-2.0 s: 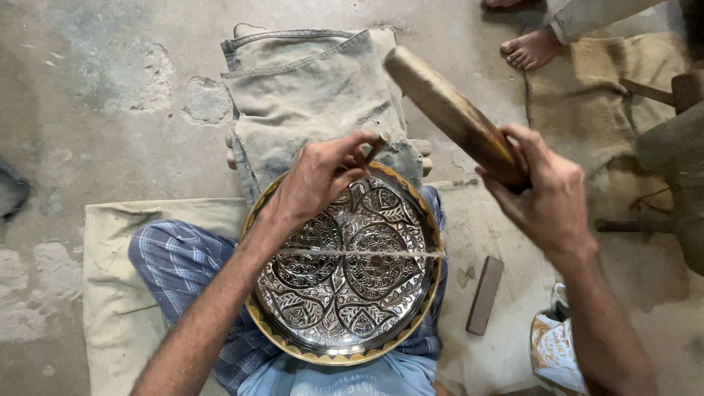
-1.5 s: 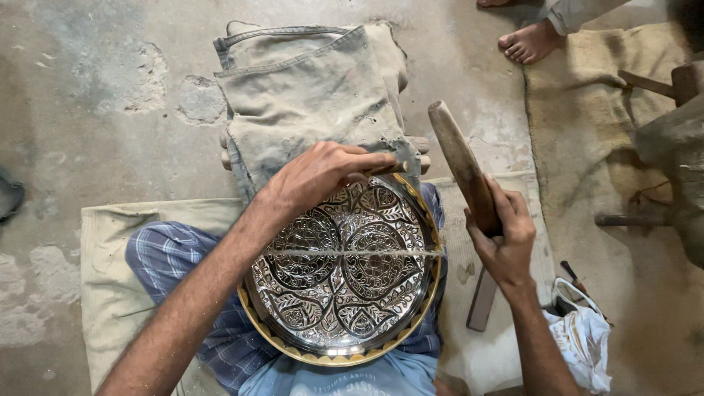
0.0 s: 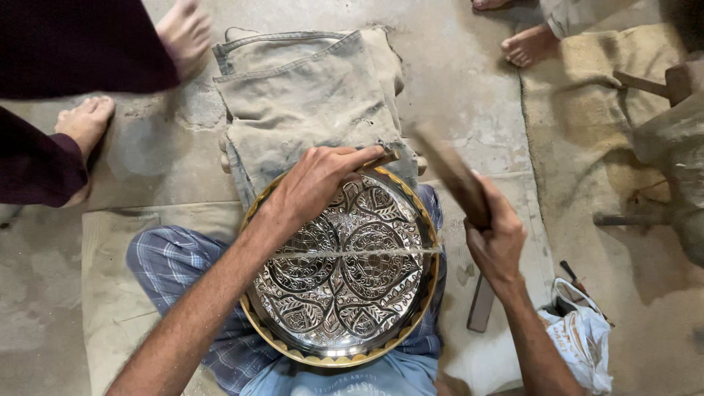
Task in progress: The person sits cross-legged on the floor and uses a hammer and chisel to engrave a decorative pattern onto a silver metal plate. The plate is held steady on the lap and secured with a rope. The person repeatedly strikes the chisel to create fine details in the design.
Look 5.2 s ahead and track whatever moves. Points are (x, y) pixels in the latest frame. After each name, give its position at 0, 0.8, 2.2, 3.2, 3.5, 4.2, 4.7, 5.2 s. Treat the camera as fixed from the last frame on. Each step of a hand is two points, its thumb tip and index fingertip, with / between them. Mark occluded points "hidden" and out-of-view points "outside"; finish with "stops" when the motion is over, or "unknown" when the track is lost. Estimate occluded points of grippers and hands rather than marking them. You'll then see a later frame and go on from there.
wooden mallet stick: (462, 189) (480, 185) (470, 204) (460, 195) (473, 188) (470, 200) (456, 199) (474, 203)
left hand: (363, 176)/(383, 150) (350, 176)/(373, 145) (363, 177)/(390, 158) (362, 176)/(384, 153) (359, 175)/(383, 152) (363, 171)/(391, 162) (356, 166)/(395, 159) (353, 169)/(387, 154)

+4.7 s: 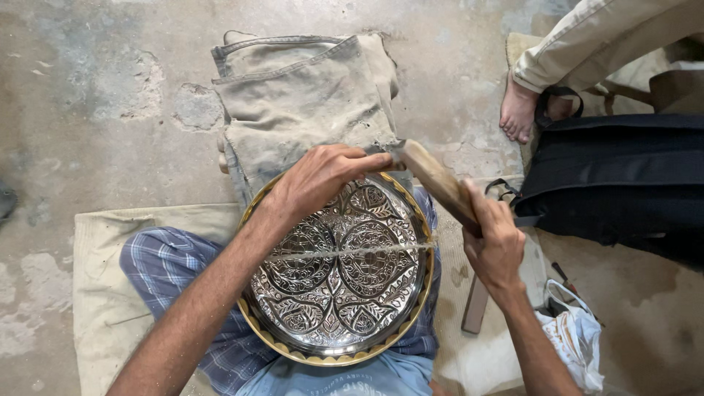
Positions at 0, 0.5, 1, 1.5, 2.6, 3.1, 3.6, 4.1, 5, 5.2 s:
wooden mallet stick: (453, 198) (472, 202) (461, 168) (462, 141) (481, 115) (481, 116) (485, 115) (453, 108) (491, 106) (488, 114)
small metal chisel: (381, 167) (381, 165) (334, 149) (330, 156) (330, 155) (333, 155) (328, 155) (328, 159) stops
left hand: (356, 165)/(395, 158) (353, 168)/(387, 153) (345, 159)/(336, 136) (341, 158)/(331, 150) (341, 160)/(329, 145) (341, 159)/(335, 149) (345, 164)/(333, 149) stops
right hand: (472, 227)/(473, 189) (466, 218)/(488, 180) (476, 197)/(476, 148) (482, 160)/(458, 123) (471, 120)/(419, 98) (474, 125)/(425, 101) (487, 131)/(442, 91) (468, 127)/(433, 83) (467, 118)/(402, 99) (460, 124)/(403, 104)

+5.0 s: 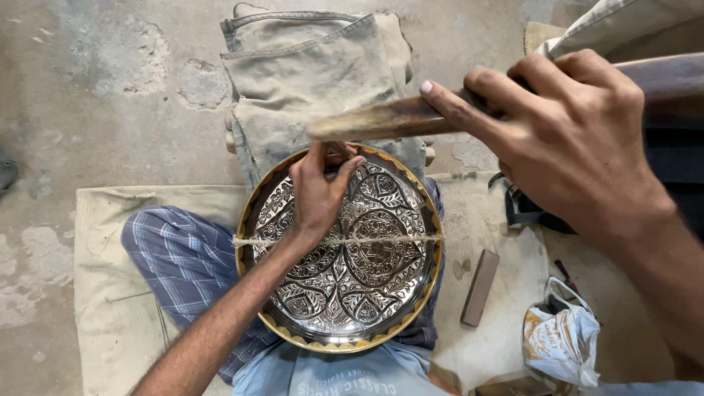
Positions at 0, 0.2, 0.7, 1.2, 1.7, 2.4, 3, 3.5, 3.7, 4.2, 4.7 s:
wooden mallet stick: (523, 105) (518, 113) (520, 105) (519, 117) (528, 117) (518, 109) (513, 107) (516, 113) (489, 97) (520, 129) (509, 183)
small metal chisel: (343, 151) (342, 153) (340, 152) (348, 147) (350, 148) (358, 145) (360, 140) (355, 142) (357, 143) (366, 149) (245, 133)
left hand: (357, 156)/(346, 142) (354, 155)/(345, 142) (359, 159)/(346, 148) (362, 154)/(351, 139) (363, 159)/(352, 141) (369, 157)/(358, 138) (368, 155)/(361, 134) (368, 156)/(357, 142) (369, 157)/(358, 141) (368, 157)/(365, 141) (275, 157)/(244, 123)
right hand: (495, 116)/(431, 91) (487, 121)/(431, 97) (483, 119)/(429, 89) (500, 126)/(454, 98) (522, 129)/(476, 89) (511, 119)/(476, 87) (509, 127)/(480, 96) (502, 119)/(464, 94) (503, 121)/(473, 69) (518, 142)/(481, 109) (486, 222)/(496, 191)

